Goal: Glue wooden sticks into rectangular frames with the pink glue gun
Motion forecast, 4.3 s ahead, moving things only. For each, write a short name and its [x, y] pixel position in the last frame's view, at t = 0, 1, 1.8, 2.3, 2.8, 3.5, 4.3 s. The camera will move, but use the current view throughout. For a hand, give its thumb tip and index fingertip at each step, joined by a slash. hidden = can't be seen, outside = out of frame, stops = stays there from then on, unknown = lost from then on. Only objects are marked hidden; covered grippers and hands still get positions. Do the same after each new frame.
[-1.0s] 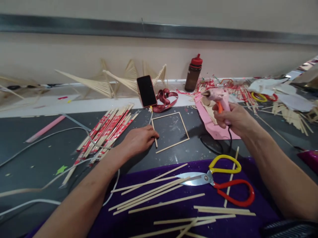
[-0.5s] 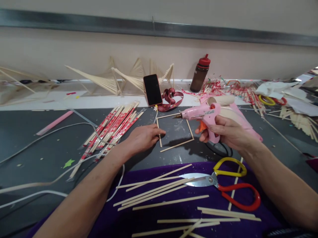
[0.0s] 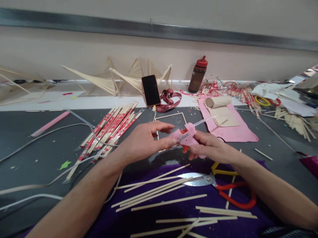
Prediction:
pink hot glue gun: [184, 136] [178, 139] [188, 131] [194, 128] [186, 143] [184, 147] [184, 149]
left hand: [174, 140]/[174, 128] [176, 146]/[178, 139] [161, 129]/[161, 127] [160, 127]/[161, 127] [156, 134]/[161, 134] [157, 140]/[162, 139] [157, 140]/[161, 140]
right hand: [189, 149]/[187, 148] [193, 157]/[183, 152] [191, 144]/[191, 142] [196, 138]/[193, 147] [190, 152]/[187, 152] [189, 154]/[182, 147] [188, 155]/[182, 149]

